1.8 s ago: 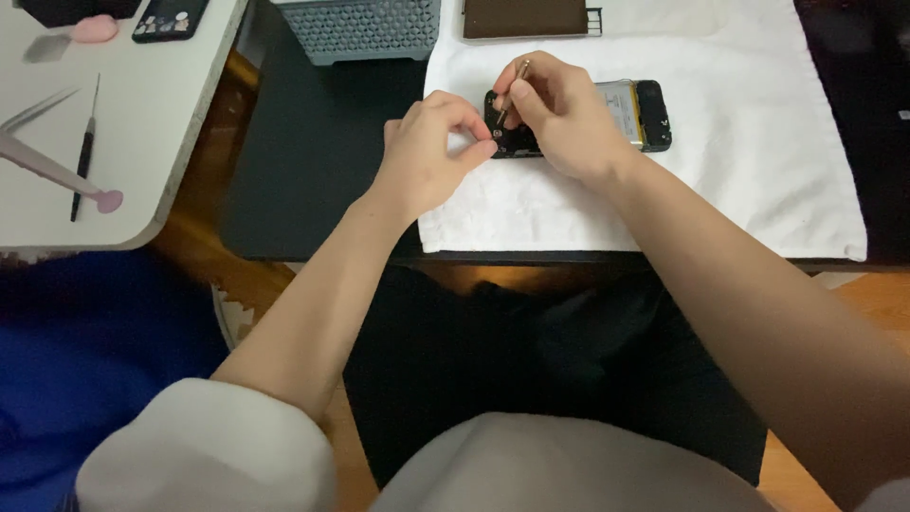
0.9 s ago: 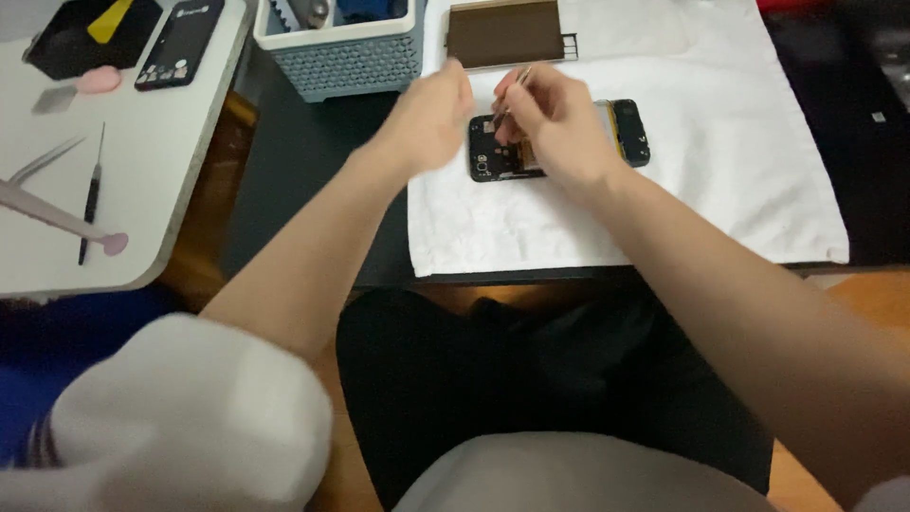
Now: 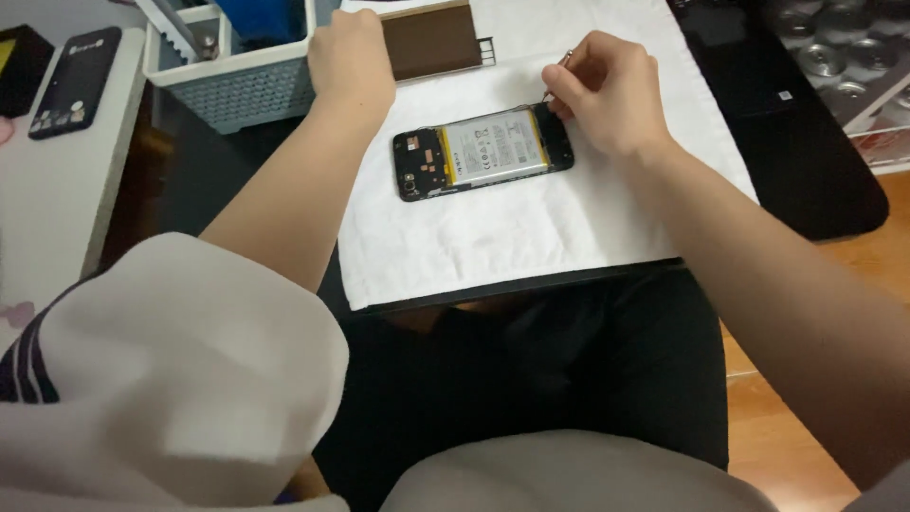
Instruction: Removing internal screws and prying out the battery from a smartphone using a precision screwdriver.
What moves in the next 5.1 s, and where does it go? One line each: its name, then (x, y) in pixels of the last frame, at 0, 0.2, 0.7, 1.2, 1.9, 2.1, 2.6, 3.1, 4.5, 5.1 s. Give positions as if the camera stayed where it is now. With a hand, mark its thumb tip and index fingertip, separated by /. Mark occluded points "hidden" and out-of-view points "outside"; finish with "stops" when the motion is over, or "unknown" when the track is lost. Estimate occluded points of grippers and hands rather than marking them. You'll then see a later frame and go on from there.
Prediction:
small silver precision screwdriver: (559, 74) (546, 75) (544, 81) (536, 84) (531, 81) (535, 82) (533, 76) (534, 78) (581, 87) (577, 84)
left hand: (361, 74)/(367, 55) (361, 64)/(388, 55) (500, 124)/(498, 102) (502, 123)/(493, 113) (503, 123)/(492, 117) (502, 123)/(494, 117) (500, 128)/(491, 122) (499, 127)/(490, 120) (511, 99)/(518, 93) (503, 104)/(525, 111)
right hand: (547, 69)/(566, 87) (536, 71)/(554, 84) (537, 74)/(559, 86) (528, 77)/(544, 88) (515, 59)/(531, 96) (528, 68)/(561, 86) (515, 77)/(527, 88) (514, 80)/(545, 91) (581, 75)/(571, 65) (577, 76)/(564, 74)

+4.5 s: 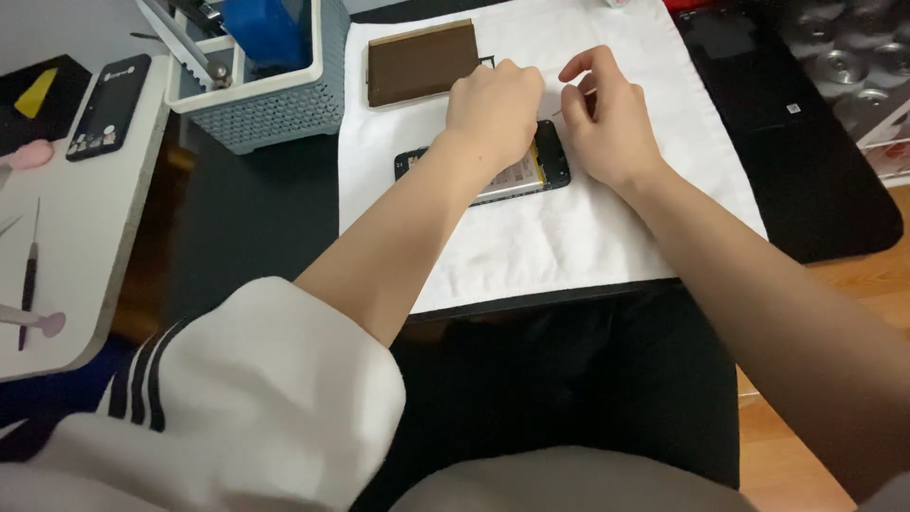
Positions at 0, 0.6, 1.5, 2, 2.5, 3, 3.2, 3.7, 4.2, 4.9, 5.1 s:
small silver precision screwdriver: (577, 104) (575, 101) (574, 97) (573, 96) (572, 104) (582, 95) (584, 92) (584, 89) (592, 86) (585, 82) (586, 82)
left hand: (511, 115)/(520, 109) (504, 120)/(526, 126) (513, 124)/(523, 136) (521, 131)/(530, 139) (517, 117)/(533, 110) (522, 120)/(538, 123) (530, 122)/(542, 131) (525, 125)/(538, 133) (530, 135)/(536, 142) (526, 129)/(533, 141) (524, 127)/(533, 141)
right hand: (577, 93)/(568, 83) (574, 94)/(561, 92) (570, 99)/(557, 102) (568, 101)/(553, 102) (557, 105)/(551, 102) (573, 91)/(567, 67) (575, 93)/(569, 66) (564, 99)/(579, 55) (574, 91)/(588, 54) (566, 90)/(568, 98) (569, 89)/(569, 97)

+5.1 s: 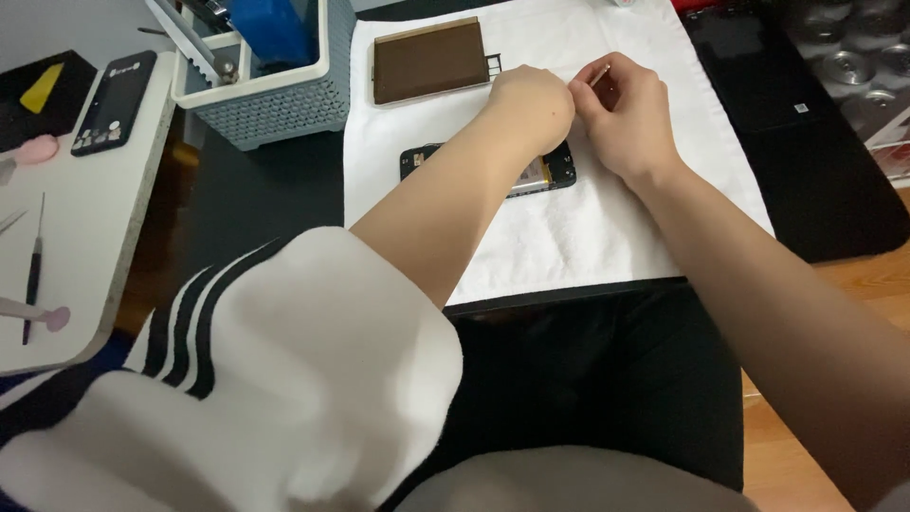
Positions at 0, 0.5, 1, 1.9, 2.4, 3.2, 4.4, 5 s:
small silver precision screwdriver: (594, 81) (582, 85) (548, 92) (548, 96) (549, 96) (544, 94) (541, 103) (541, 109)
left hand: (531, 127)/(539, 140) (519, 136)/(537, 110) (512, 127)/(509, 129) (510, 129)/(507, 132) (511, 124)/(506, 128) (511, 126)/(504, 126) (509, 130)/(502, 122) (504, 136)/(503, 123)
right hand: (577, 89)/(577, 96) (569, 92)/(571, 93) (539, 83)/(555, 102) (536, 89)/(560, 106) (538, 87)/(566, 107) (534, 93)/(559, 107) (542, 95)/(553, 97) (552, 106)/(538, 128)

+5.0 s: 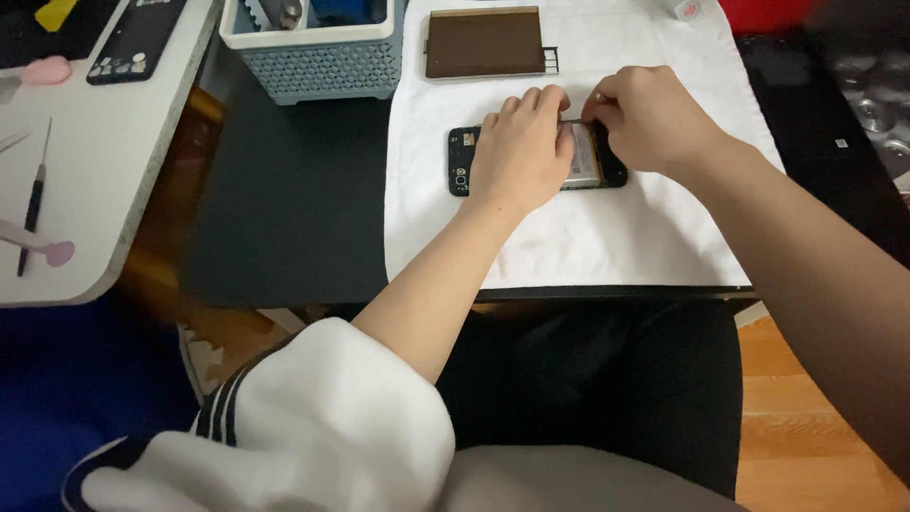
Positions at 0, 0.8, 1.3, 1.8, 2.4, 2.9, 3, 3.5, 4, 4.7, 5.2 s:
small silver precision screwdriver: (599, 105) (594, 103) (591, 105) hidden hidden hidden hidden hidden (594, 94) (632, 92) (652, 81)
left hand: (563, 127)/(561, 113) (562, 126)/(560, 115) (566, 127)/(559, 116) (565, 127)/(560, 115) (565, 127)/(559, 117) (567, 123)/(568, 108) (571, 118)/(566, 119) (563, 120)/(562, 122) (556, 119)/(555, 123) (500, 86)/(507, 87) (459, 53)/(454, 42)
right hand: (612, 104)/(591, 124) (603, 113)/(603, 114) (607, 113)/(605, 124) (606, 112)/(602, 127) (625, 129)/(622, 142) (606, 120)/(593, 112) (595, 101)/(588, 111) (588, 111)/(581, 123) (584, 111)/(578, 83) (619, 66)/(619, 88) (642, 54)/(632, 80)

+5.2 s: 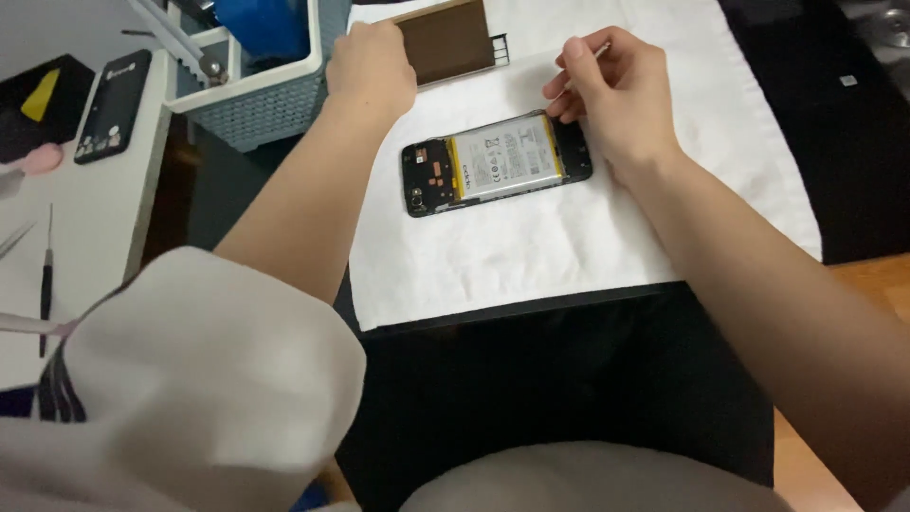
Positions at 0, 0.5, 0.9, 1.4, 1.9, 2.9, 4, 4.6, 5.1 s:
small silver precision screwdriver: (586, 65) (583, 70) (575, 77) (569, 80) hidden hidden hidden hidden hidden
left hand: (398, 66)/(392, 55) (398, 66)/(392, 45) (511, 108)/(513, 95) (522, 121)/(519, 126) (521, 125)/(516, 125) (520, 128)/(511, 126) (525, 127)/(516, 127) stops
right hand: (568, 40)/(566, 68) (584, 49)/(572, 69) (572, 59)/(570, 91) (545, 68)/(572, 93) (553, 75)/(582, 76) (539, 80)/(582, 80) (557, 75)/(597, 82) (557, 84)/(585, 93) (579, 97)/(556, 88)

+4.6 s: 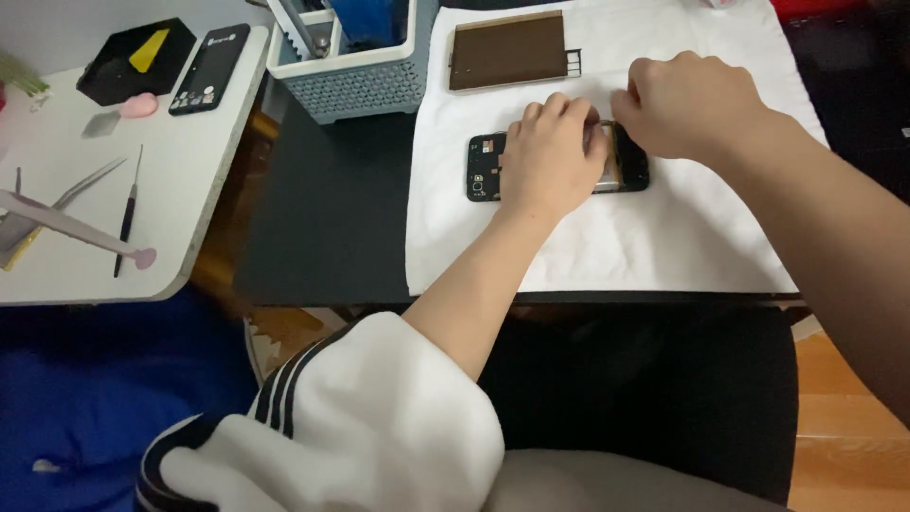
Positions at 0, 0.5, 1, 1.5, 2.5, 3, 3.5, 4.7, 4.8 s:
small silver precision screwdriver: hidden hidden hidden (651, 103) (656, 88) (693, 80) (695, 84) (687, 85) (685, 89)
left hand: (595, 130)/(588, 131) (599, 129)/(589, 129) (603, 124)/(623, 123) (624, 119)/(628, 120) (623, 114)/(634, 129) (612, 112)/(641, 120) (646, 112)/(634, 120) (617, 128)/(634, 100) (615, 128)/(634, 97)
right hand: (633, 94)/(656, 107) (651, 108)/(629, 99) (652, 111)/(636, 91) (655, 114)/(644, 97) (660, 90)/(641, 97) (702, 77)/(675, 84) (704, 82)/(679, 87) (696, 82)/(669, 86) (696, 83)/(669, 86)

